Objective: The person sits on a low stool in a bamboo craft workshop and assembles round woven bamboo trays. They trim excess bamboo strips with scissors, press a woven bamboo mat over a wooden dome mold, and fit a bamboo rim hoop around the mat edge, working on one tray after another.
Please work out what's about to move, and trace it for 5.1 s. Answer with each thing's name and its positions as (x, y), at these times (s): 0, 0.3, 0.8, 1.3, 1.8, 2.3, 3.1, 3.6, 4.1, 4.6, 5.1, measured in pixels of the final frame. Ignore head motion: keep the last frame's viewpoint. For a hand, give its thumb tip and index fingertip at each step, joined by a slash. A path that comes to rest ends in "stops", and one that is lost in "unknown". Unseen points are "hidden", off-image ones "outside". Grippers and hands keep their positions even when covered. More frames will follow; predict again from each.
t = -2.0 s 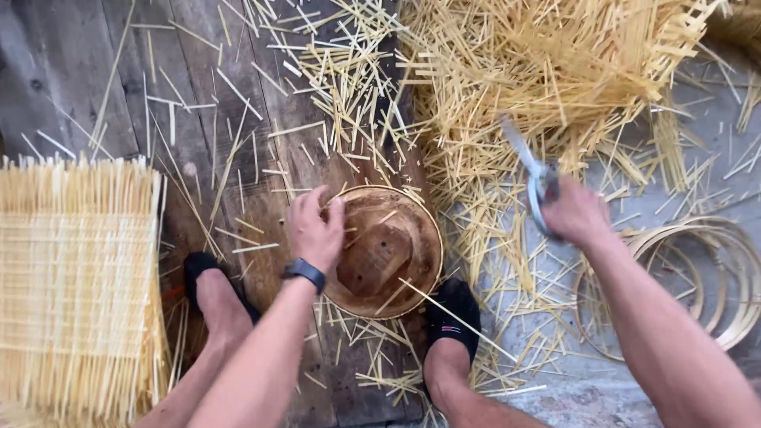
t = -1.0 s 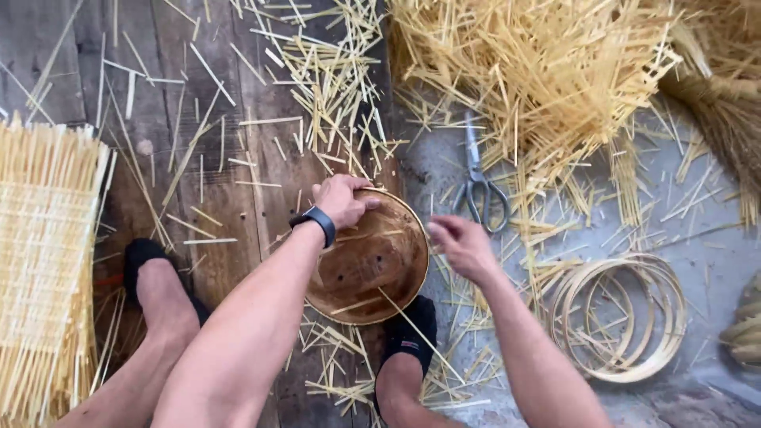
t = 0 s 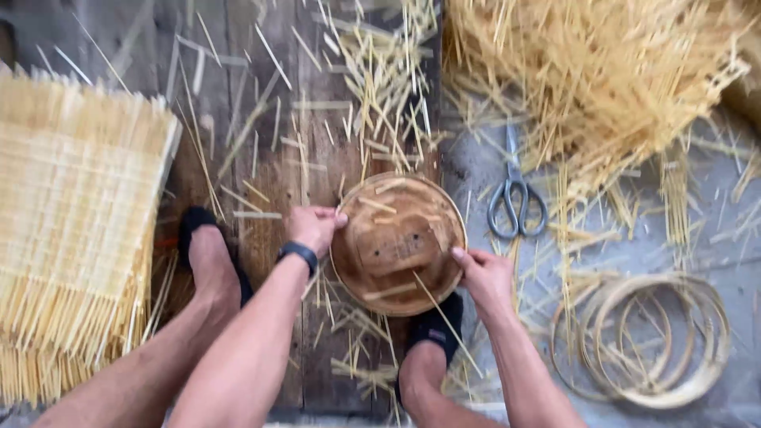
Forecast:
round wooden dome mold: (397, 245) (404, 225) (401, 200) (432, 233) (462, 255) (472, 276) (386, 210) hidden hidden hidden hidden
round woven bamboo tray: (397, 245) (404, 225) (400, 200) (431, 214) (314, 198) outside hidden hidden hidden hidden hidden
square woven bamboo mat: (71, 208) (71, 208) (71, 208) (71, 208) (71, 208) (71, 208) (47, 192) (357, 211) (377, 208) (371, 198) (384, 194)
left hand: (343, 219)/(336, 214) (370, 259)/(378, 256) (362, 250)/(360, 237) (421, 238)/(402, 198) (262, 220)/(271, 218) (319, 120)/(328, 128) (162, 203)/(116, 187) (337, 287)/(364, 266) (354, 237)/(313, 202) (368, 238)/(363, 191) (392, 281)/(419, 218)
right hand: (456, 250)/(455, 253) (453, 254)/(449, 247) (449, 236)/(477, 212) (428, 238)/(410, 223) (504, 268)/(470, 240) (511, 281)/(487, 264) (437, 238)/(431, 221) (514, 223)/(464, 215) (479, 239)/(507, 223) (430, 243)/(459, 215) (627, 330)/(647, 331)

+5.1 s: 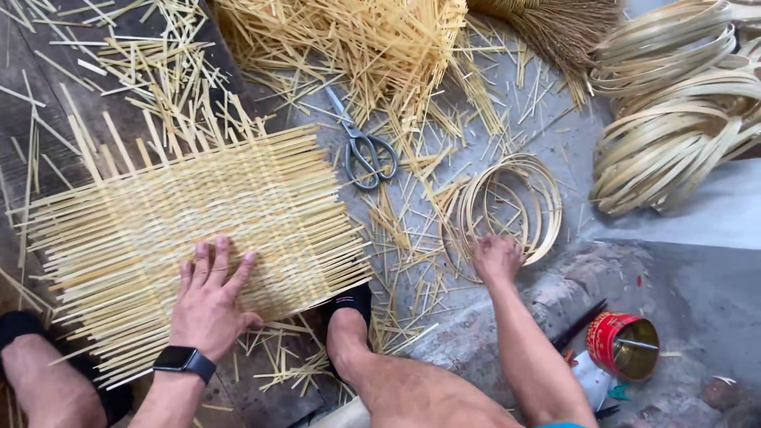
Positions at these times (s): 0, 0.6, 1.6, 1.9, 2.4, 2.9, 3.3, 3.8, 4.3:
bamboo rim hoop: (511, 210) (515, 211) (275, 299) (263, 296) (208, 276) (167, 249) (216, 254) (225, 250) (239, 246)
left hand: (261, 322)/(254, 250) (260, 320)/(247, 246) (147, 280)/(180, 301) (110, 289)/(150, 289) (26, 262)/(80, 280) (29, 292)/(52, 297) (134, 285)/(121, 278) (153, 279)/(140, 281) (167, 276)/(156, 278)
right hand: (472, 241)/(484, 234) (495, 246)/(503, 245) (280, 187)/(313, 213) (243, 192)/(255, 188) (214, 141)/(231, 183) (263, 170)/(257, 199) (281, 222)/(279, 206) (292, 216)/(295, 203) (301, 215)/(306, 203)

